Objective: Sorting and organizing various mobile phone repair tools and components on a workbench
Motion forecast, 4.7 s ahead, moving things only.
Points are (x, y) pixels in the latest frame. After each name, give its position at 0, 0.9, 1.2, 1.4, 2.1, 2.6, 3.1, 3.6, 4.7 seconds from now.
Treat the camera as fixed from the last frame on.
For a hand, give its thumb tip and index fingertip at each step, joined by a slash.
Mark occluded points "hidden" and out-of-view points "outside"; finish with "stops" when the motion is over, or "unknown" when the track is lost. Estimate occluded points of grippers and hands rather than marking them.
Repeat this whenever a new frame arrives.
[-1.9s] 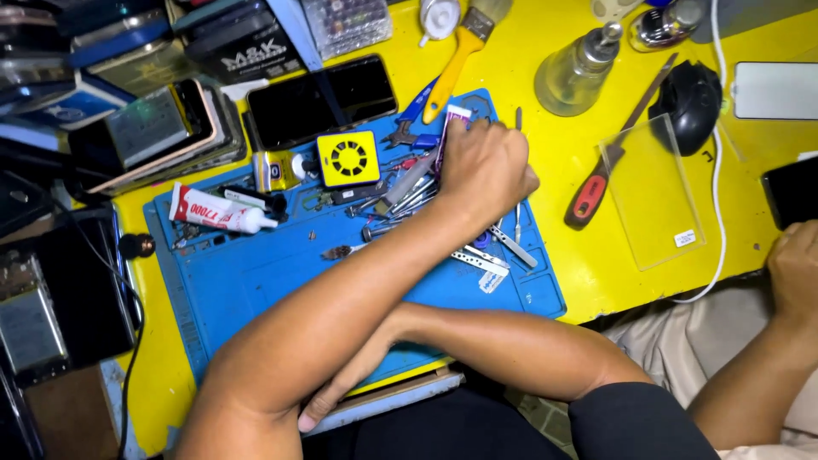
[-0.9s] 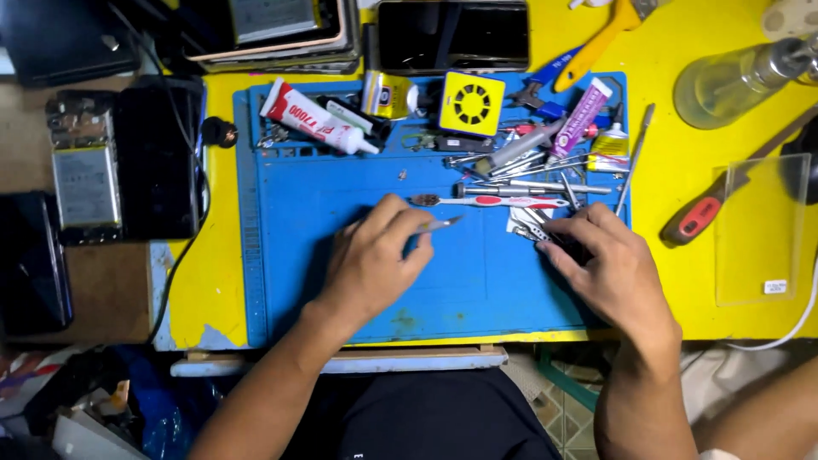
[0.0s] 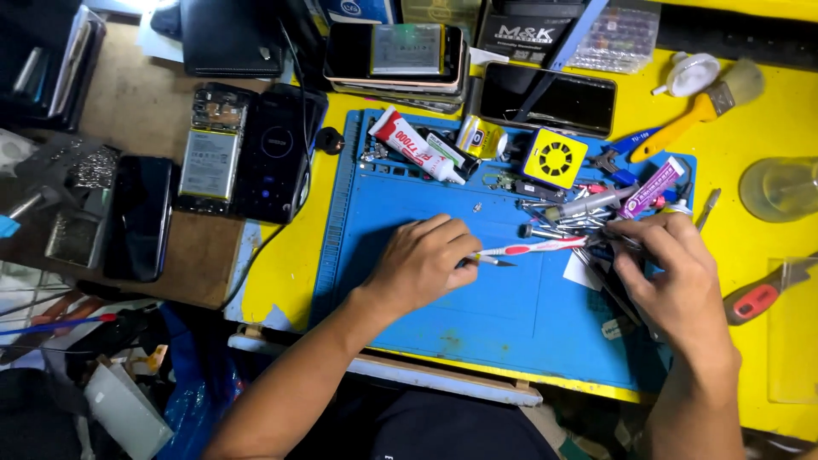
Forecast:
red and white toothbrush: (524, 248) (658, 182) (664, 182) (671, 200) stops
silver craft knife with pink mark: (470, 257) (493, 251) (495, 224) stops
black syringe with green and white label: (450, 152) (450, 152) (462, 163) (464, 174) (519, 260) (529, 285) (540, 283) (526, 315) (565, 275)
wide blue syringe end cap: (627, 286) (627, 286) (627, 286) (627, 286) (624, 283) (605, 293) (557, 305) (539, 322) hidden
left hand: (469, 257)/(470, 256) (501, 270)/(503, 244) (453, 178)/(470, 146) (451, 178)/(478, 156) (527, 249)/(539, 233) (547, 271)/(564, 261) (543, 277)/(570, 273) (531, 303)/(541, 296) (476, 157)/(476, 133)
right hand: (622, 252)/(615, 226) (667, 206)/(675, 189) (678, 236)/(678, 228) (630, 304)/(627, 269) (632, 294)/(626, 269) (607, 299)/(623, 284) (566, 305)/(576, 288) (544, 328)/(543, 309) (574, 306)/(578, 257)

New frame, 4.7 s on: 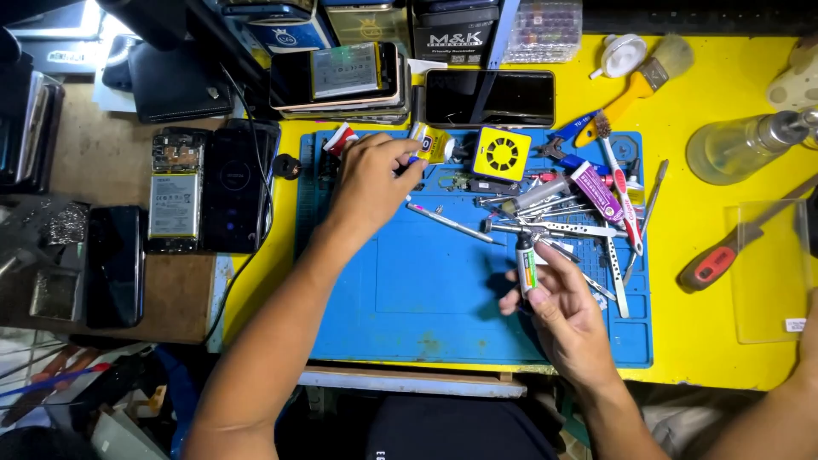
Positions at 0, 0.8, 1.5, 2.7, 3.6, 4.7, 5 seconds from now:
black syringe with green and white label: (527, 266) (474, 302) (465, 310) (477, 300) (472, 300) (480, 311) (513, 292)
wide blue syringe end cap: hidden hidden hidden hidden hidden (501, 314) (555, 283)
small blue nozzle cap: (412, 161) (435, 284) (435, 282) (458, 281) (440, 291) hidden hidden
black round ring holder: (286, 166) (286, 166) (286, 166) hidden (461, 194) (455, 209) (455, 209)
thin metal probe: (567, 266) (567, 266) (567, 266) (567, 266) (567, 266) (553, 267) (589, 256)
left hand: (423, 164)/(420, 141) (437, 289)/(441, 276) (442, 289)/(450, 278) (278, 190)/(312, 162) (455, 206)/(462, 206) (452, 321)/(460, 306) (466, 234)/(481, 221)
right hand: (534, 295)/(535, 247) (470, 317)/(476, 288) (454, 325)/(464, 292) (471, 307)/(475, 289) (458, 304)/(458, 285) (577, 290)/(585, 280) (597, 290)/(596, 281)

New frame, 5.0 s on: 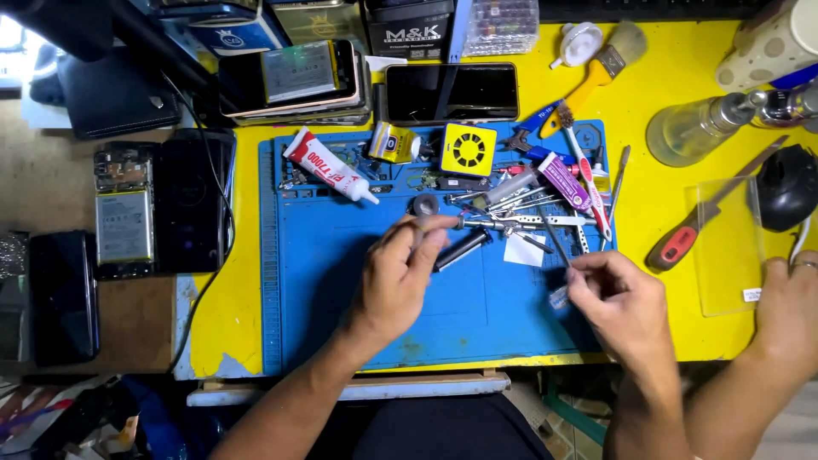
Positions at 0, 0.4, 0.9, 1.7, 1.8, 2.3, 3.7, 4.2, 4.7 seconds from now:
red and white toothbrush: (585, 169) (585, 169) (601, 167) (489, 347) (480, 327) (467, 302) (503, 363) (507, 377) (463, 337)
silver craft knife with pink mark: (428, 225) (419, 278) (473, 326) (476, 346) (468, 330) (458, 303) (464, 359) (468, 371) (443, 341)
straight perforated tweezers: (582, 235) (582, 235) (580, 239) (579, 246) (579, 252) (534, 330) hidden hidden hidden
left hand: (436, 236)/(451, 222) (429, 266)/(447, 267) (488, 316)/(506, 310) (498, 328)/(516, 318) (490, 315)/(505, 296) (503, 299)/(513, 287) (483, 364)/(493, 345) (467, 369)/(489, 351) (486, 341)/(471, 381)
right hand: (570, 280)/(568, 271) (488, 293)/(487, 293) (600, 214)/(612, 187) (582, 268)/(591, 261) (588, 279)/(592, 277) (539, 347)/(537, 343) (514, 346)/(510, 331) (522, 323)/(514, 319) (535, 347)/(528, 341)

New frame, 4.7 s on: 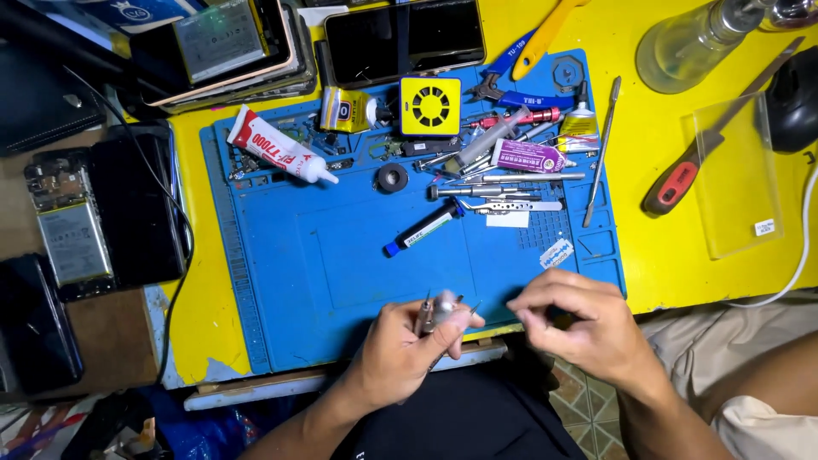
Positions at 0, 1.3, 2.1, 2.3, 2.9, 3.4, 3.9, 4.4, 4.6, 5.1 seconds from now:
red and white toothbrush: (442, 313) (439, 302) (435, 317) (422, 358) (403, 310) (411, 280) (400, 281) (394, 286) (388, 289) (386, 288)
silver craft knife with pink mark: (426, 317) (430, 305) (425, 320) (412, 352) (403, 334) hidden hidden hidden hidden hidden
curved perforated tweezers: (515, 206) (509, 223) hidden hidden hidden hidden hidden hidden hidden hidden
silver precision screwdriver: (473, 190) (473, 190) (473, 190) (467, 194) (491, 250) (431, 310) (434, 309) (431, 309) (421, 315) hidden
flat metal spudger: (602, 151) (602, 151) (602, 151) (602, 151) (602, 151) (602, 151) (600, 138) (421, 297) (419, 311) (406, 297)
slim silver blade tool: (534, 178) (534, 178) (534, 178) (534, 178) (534, 178) (534, 178) (534, 178) (534, 178) (500, 181) (462, 250)
left hand: (465, 315)/(453, 358) (439, 268)/(451, 277) (439, 285)/(451, 290) (431, 331)/(444, 342) (421, 309)/(440, 316) (434, 297)/(453, 291) (437, 288)/(447, 273) (430, 288)/(439, 274) (421, 287)/(433, 286) (428, 290)/(435, 268)
right hand: (519, 314)/(511, 308) (523, 243)/(516, 210) (511, 231)/(516, 221) (491, 213)/(489, 187) (497, 267)/(493, 238) (567, 201)/(558, 190) (609, 152)/(619, 131) (471, 266)/(471, 259) (524, 196)/(525, 173) (477, 280)/(471, 253)

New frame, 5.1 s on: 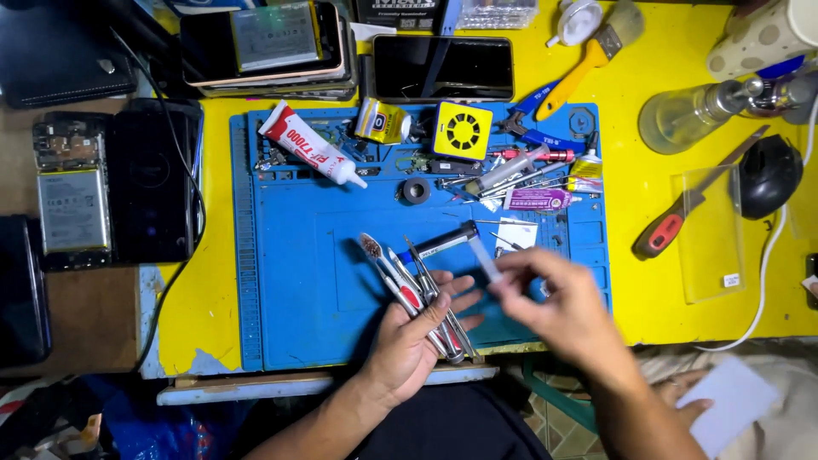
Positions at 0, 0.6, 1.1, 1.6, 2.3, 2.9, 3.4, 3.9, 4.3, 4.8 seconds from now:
red and white toothbrush: (403, 291) (399, 299) (401, 289) (392, 287) (396, 287) (405, 277) (392, 288) (380, 272) (357, 279) (305, 249)
wide blue syringe end cap: (470, 230) (470, 230) (470, 230) (470, 230) (470, 230) (470, 230) (470, 230) (470, 230) (470, 230) (431, 277)
flat metal spudger: (441, 298) (437, 320) (439, 320) hidden hidden hidden hidden hidden hidden hidden
clear flux syringe: (509, 170) (509, 170) (509, 170) (509, 170) (509, 170) (509, 170) (494, 184) (419, 282) (413, 304) (334, 301)
purple tube: (538, 199) (538, 199) (538, 199) (538, 199) (525, 214) (540, 209) stops
grey metal screwdriver: (527, 178) (527, 178) (527, 178) (527, 178) (545, 189) (443, 324) (434, 317) hidden hidden hidden
left hand: (446, 298)/(452, 278) (440, 306)/(444, 292) (432, 291)/(448, 285) (432, 297)/(443, 276) (433, 294)/(447, 278) (428, 286)/(449, 278) (434, 297)/(440, 275) (414, 278)/(424, 261) (399, 288)/(406, 270) (353, 294)/(338, 278)
right hand: (494, 293)/(491, 267) (503, 209)/(487, 183) (499, 245)/(504, 226) (460, 357)/(447, 343) (545, 214)/(539, 197) (449, 330)/(438, 324) (518, 199)/(498, 170) (419, 325)/(420, 296) (443, 273)/(449, 255) (446, 240)/(432, 227)

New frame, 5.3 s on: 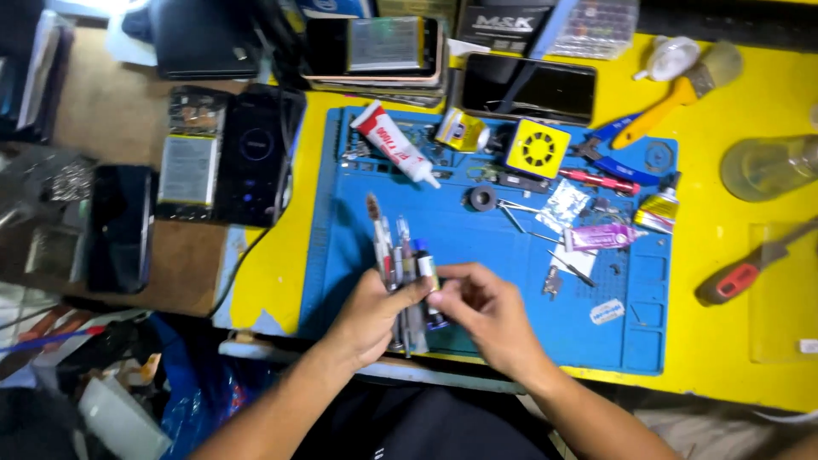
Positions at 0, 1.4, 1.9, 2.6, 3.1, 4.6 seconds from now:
red and white toothbrush: (382, 249) (405, 267) (401, 273) (397, 270) (369, 205) (339, 224)
black syringe with green and white label: (428, 284) (441, 301) (431, 302) (431, 294) hidden (386, 252)
wide blue syringe end cap: (437, 323) (457, 341) hidden hidden hidden hidden
small blue nozzle cap: (419, 245) (424, 260) (415, 265) (413, 260) hidden (383, 215)
clear flux syringe: (412, 304) (435, 322) (425, 325) (428, 327) hidden (369, 282)
red precision screwdriver: (601, 181) (533, 265) (452, 324) (456, 324) hidden hidden
left hand: (439, 279)/(432, 263) (456, 287)/(464, 270) (451, 292)/(447, 277) (444, 277)/(450, 278) (384, 265)/(361, 214) (365, 264)/(329, 232)
right hand: (431, 299)/(435, 272) (536, 290)/(538, 287) (524, 227)/(533, 206) (456, 291)/(453, 294) (450, 296)/(453, 302) (440, 290)/(438, 270)

